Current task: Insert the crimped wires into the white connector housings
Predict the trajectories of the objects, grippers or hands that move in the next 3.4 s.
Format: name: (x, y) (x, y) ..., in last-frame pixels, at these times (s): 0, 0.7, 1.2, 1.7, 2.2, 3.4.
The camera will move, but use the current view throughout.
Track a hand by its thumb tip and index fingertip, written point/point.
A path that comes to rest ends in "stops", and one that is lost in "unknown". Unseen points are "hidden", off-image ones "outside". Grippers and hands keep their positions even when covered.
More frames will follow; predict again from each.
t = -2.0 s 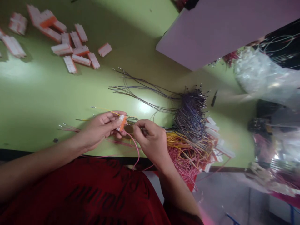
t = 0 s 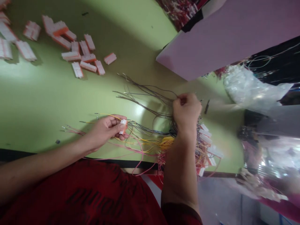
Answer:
dark crimped wire: (159, 89) (163, 97) (133, 130) (134, 131) (134, 131) (130, 131)
right hand: (177, 100)/(174, 98) (174, 102)/(171, 103) (134, 130)/(130, 132) (138, 130)/(135, 135) (138, 130)/(134, 137) (132, 132)/(129, 137)

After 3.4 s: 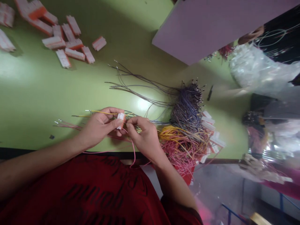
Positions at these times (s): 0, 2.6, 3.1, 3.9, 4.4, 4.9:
handful of white and orange connector housings: hidden (11, 52) (37, 88) (71, 137) (90, 132) (93, 140)
white and orange connector housing: hidden hidden hidden (89, 124) (103, 133) (106, 137)
pink crimped wire: hidden (106, 138) (112, 133) (98, 154) (115, 140) (116, 151)
left hand: (128, 119)/(123, 114) outside/(12, 42) unknown
right hand: (129, 123)/(127, 129) (125, 153)/(120, 154) (128, 138)/(125, 140) (98, 153)/(95, 159) (119, 141)/(113, 142) (117, 146)/(116, 153)

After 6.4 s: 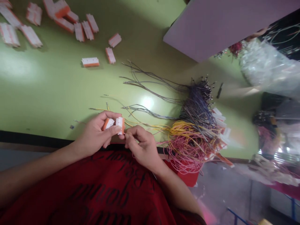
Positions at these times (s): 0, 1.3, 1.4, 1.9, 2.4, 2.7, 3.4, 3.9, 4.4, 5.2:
handful of white and orange connector housings: (109, 124) (117, 126) (117, 126) (119, 128) (122, 130) (123, 125) (125, 125) (128, 119) stops
white and orange connector housing: (120, 126) (127, 126) (128, 127) (130, 130) (133, 132) (132, 127) (134, 127) (136, 121) stops
pink crimped wire: (127, 136) (143, 154) (143, 154) (144, 156) (146, 158) (147, 152) (149, 154) (152, 151) stops
yellow crimped wire: (136, 120) (138, 125) (138, 125) (137, 128) (139, 130) (143, 126) hidden hidden hidden hidden
yellow crimped wire: hidden hidden hidden hidden hidden hidden (140, 119) (146, 120) (146, 119) (142, 119)
left hand: (122, 126)/(118, 118) (131, 125)/(129, 120) (131, 126)/(129, 121) (132, 131)/(131, 124) (135, 133)/(134, 126) (135, 128)/(133, 123) (139, 127)/(136, 125) (140, 120)/(138, 115) stops
right hand: (126, 133)/(127, 139) (141, 126)/(141, 129) (142, 126)/(141, 131) (138, 127)/(137, 131) (141, 129)/(139, 131) (149, 118)/(144, 121) (147, 119)/(143, 122) (149, 122)/(146, 125) (150, 118)/(147, 123) (144, 119)/(140, 122)

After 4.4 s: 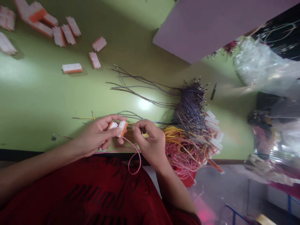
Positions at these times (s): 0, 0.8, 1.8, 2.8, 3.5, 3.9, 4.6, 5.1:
handful of white and orange connector housings: (112, 127) (113, 126) (113, 116) stops
white and orange connector housing: (122, 129) (123, 129) (122, 117) (123, 115) (122, 116) stops
pink crimped wire: (137, 161) (136, 161) (141, 146) (139, 145) (135, 149) (134, 150) (140, 145) (140, 147)
yellow crimped wire: (132, 127) (129, 127) (133, 114) hidden hidden hidden hidden hidden
blue-gray crimped wire: (140, 117) (140, 117) (143, 118) (133, 116) (130, 116) (130, 116) (140, 117) (141, 119)
dark crimped wire: hidden hidden hidden hidden hidden (137, 89) (136, 86) (148, 97)
left hand: (125, 128)/(125, 122) (125, 128)/(125, 122) (125, 115)/(124, 111) (124, 114)/(125, 109) (126, 115)/(126, 112) stops
right hand: (135, 126)/(133, 131) (130, 126)/(127, 130) (150, 100)/(146, 103) (137, 116)/(134, 121) (130, 116)/(129, 122) (130, 117)/(127, 121) (141, 87)/(138, 87) (156, 100)/(151, 101)

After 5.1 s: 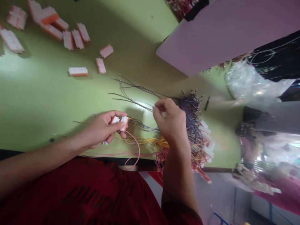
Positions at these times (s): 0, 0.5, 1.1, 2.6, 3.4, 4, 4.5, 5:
handful of white and orange connector housings: (115, 121) (115, 119) (116, 120) (115, 119) (108, 127) (59, 132) (35, 122) (76, 153)
pink crimped wire: (139, 153) (137, 150) (135, 157) (131, 156) hidden hidden hidden hidden
dark crimped wire: (149, 105) (133, 123) (134, 126) (130, 122) hidden hidden hidden hidden
pink crimped wire: hidden hidden hidden hidden hidden hidden (117, 150) (102, 151)
left hand: (127, 121)/(127, 118) (126, 119)/(126, 114) (130, 122)/(128, 114) (128, 121)/(127, 115) (114, 110)/(112, 116) (60, 115)/(58, 110) (37, 110)/(34, 96) (84, 149)/(91, 135)
right hand: (156, 109)/(151, 109) (137, 124)/(133, 127) (136, 126)/(134, 134) (130, 124)/(128, 129) unknown

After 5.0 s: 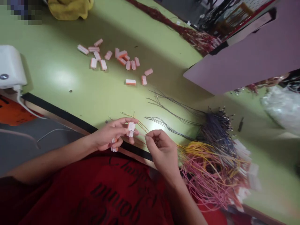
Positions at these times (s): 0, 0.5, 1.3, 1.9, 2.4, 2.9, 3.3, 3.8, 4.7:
handful of white and orange connector housings: (126, 133) (126, 132) (133, 133) (137, 134) (140, 135) (135, 135) (135, 137) (137, 136) (141, 133)
pink crimped wire: (146, 134) (145, 135) (143, 140) (142, 141) (142, 142) (150, 165) (149, 164) (149, 168) (154, 162)
yellow crimped wire: hidden hidden (153, 133) (153, 133) (153, 133) (148, 130) (152, 134) (133, 130) (154, 131)
left hand: (133, 130)/(136, 123) (135, 130)/(133, 127) (140, 132)/(135, 125) (141, 137)/(135, 129) (143, 139)/(138, 131) (139, 139)/(134, 132) (138, 141)/(138, 134) (138, 143)/(140, 142) (146, 131)/(144, 128)
right hand: (145, 136)/(144, 139) (146, 136)/(142, 136) (144, 139)/(143, 144) (143, 140)/(141, 146) (142, 142)/(138, 147) (154, 132)/(151, 136) (162, 134)/(160, 135) (141, 129)/(138, 130) (155, 134)/(152, 135)

